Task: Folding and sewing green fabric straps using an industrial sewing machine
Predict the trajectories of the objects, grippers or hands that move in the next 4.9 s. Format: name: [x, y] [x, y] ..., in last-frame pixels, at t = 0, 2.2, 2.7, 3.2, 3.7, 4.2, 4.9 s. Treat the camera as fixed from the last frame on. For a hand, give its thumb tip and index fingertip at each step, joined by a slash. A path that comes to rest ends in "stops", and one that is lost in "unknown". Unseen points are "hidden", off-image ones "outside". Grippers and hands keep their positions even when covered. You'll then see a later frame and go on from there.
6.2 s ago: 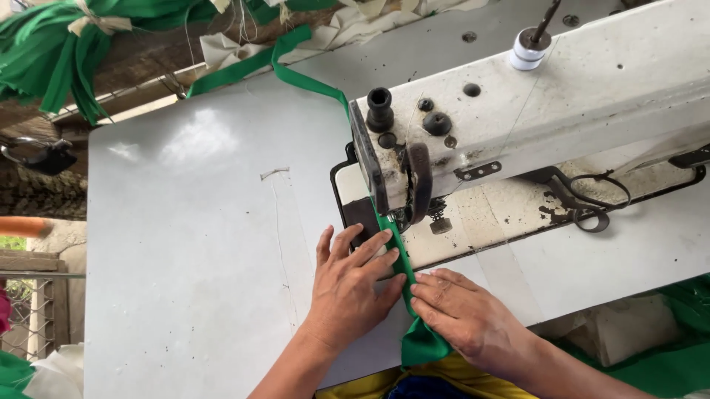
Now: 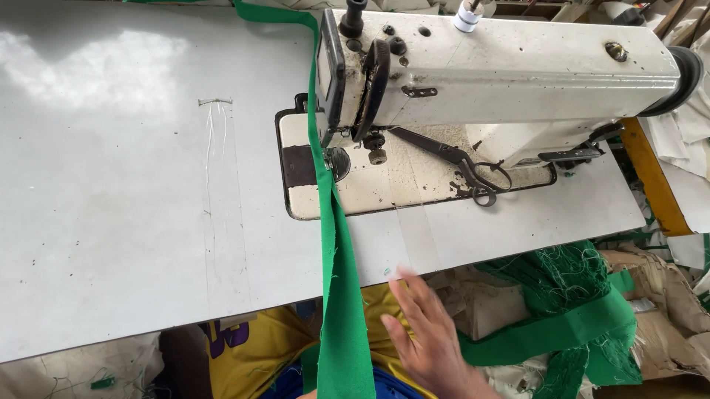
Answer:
long green fabric strap: [335, 238] hidden hidden [332, 254] [333, 252] [334, 252] [337, 248]

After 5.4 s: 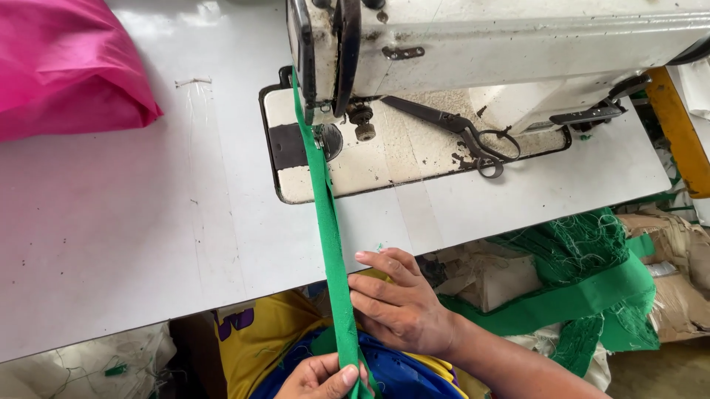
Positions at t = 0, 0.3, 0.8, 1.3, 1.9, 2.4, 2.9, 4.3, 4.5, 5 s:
long green fabric strap: [328, 227] [331, 228] [330, 225] [328, 221] [320, 210] [320, 203] [323, 200] [315, 186] stops
right hand: [352, 309]/[350, 299] [355, 302]/[351, 291] [343, 296]/[345, 293] [350, 268]/[341, 264] [334, 255]/[318, 250] [335, 259]/[325, 251] [338, 259]/[330, 251] [376, 216]/[363, 215] [377, 214]/[363, 214] [368, 213]/[358, 214]

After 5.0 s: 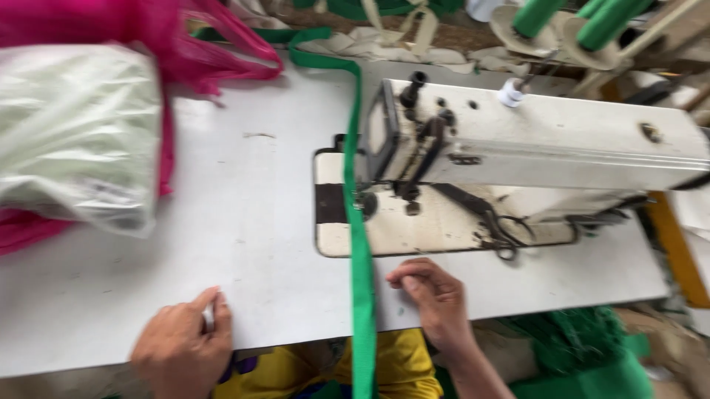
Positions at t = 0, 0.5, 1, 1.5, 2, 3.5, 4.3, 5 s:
long green fabric strap: [359, 244] [362, 241] [358, 241] [356, 242] [355, 245] [350, 273] [356, 274] [357, 279]
left hand: [213, 288]/[217, 288] [379, 280]/[353, 278] [354, 271]/[345, 286] [349, 275]/[345, 282] [350, 280]/[341, 291] outside [326, 381]/[322, 392] [347, 389]/[336, 383]
right hand: [404, 277]/[394, 275] [378, 264]/[375, 252] [374, 303]/[371, 276] [378, 338]/[383, 304] [367, 335]/[353, 307] [384, 398]/outside outside outside

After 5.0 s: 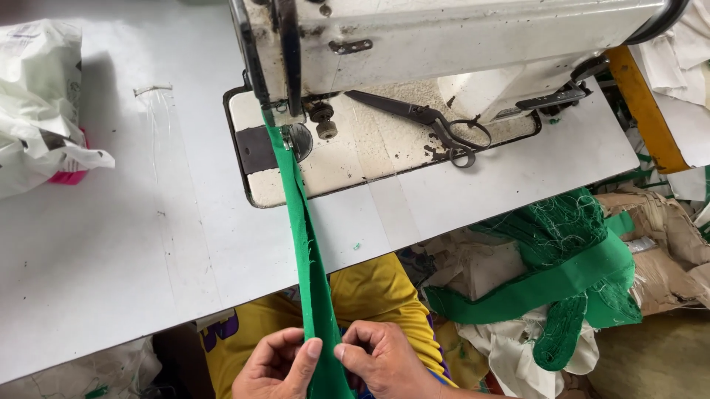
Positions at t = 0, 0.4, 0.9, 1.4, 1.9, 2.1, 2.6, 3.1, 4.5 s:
long green fabric strap: [303, 227] [305, 227] [304, 230] [306, 233] [305, 229] [305, 228] [305, 229] [306, 229] [308, 248]
left hand: [316, 336]/[306, 333] [311, 327]/[310, 343] [318, 330]/[316, 334] [312, 333]/[312, 346] [317, 331]/[312, 350] [316, 333]/[316, 345] [314, 332]/[318, 337] [320, 359]/[327, 332] [310, 222]/[282, 233]
right hand: [334, 344]/[346, 360] [331, 346]/[351, 359] [332, 349]/[350, 359] [331, 349]/[355, 359] [327, 351]/[350, 358] [329, 347]/[353, 358] [333, 354]/[350, 357] [331, 363]/[344, 360] [329, 330]/[319, 325]

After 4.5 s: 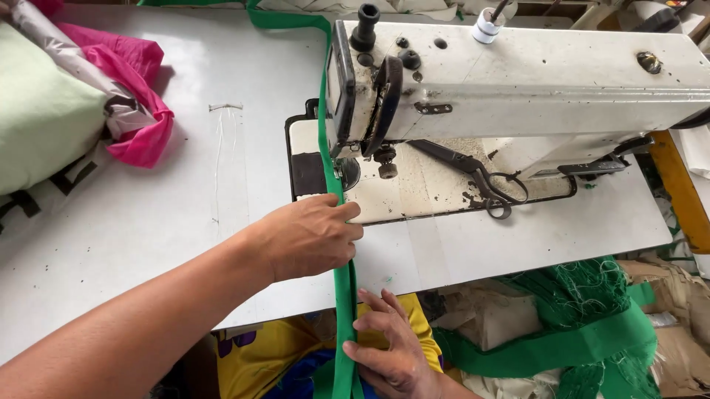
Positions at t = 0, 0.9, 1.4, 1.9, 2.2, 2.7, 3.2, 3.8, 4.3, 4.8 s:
long green fabric strap: [342, 272] [344, 261] [344, 236] [341, 234] [340, 256] [331, 263] [341, 262] [339, 240] [339, 252] [338, 262]
left hand: [345, 247]/[318, 254] [344, 237]/[322, 246] [340, 224]/[333, 215] [325, 230]/[347, 223] [337, 232]/[324, 241] [328, 230]/[327, 239] [342, 229]/[333, 238] [336, 241]/[329, 223] [321, 237]/[344, 238] [329, 230]/[320, 245]
right hand: [351, 356]/[344, 350] [351, 350]/[349, 344] [354, 352]/[352, 350] [348, 367]/[350, 360] [342, 364]/[346, 358] [335, 371]/[337, 354] [350, 366]/[347, 352] [343, 359]/[342, 357] stops

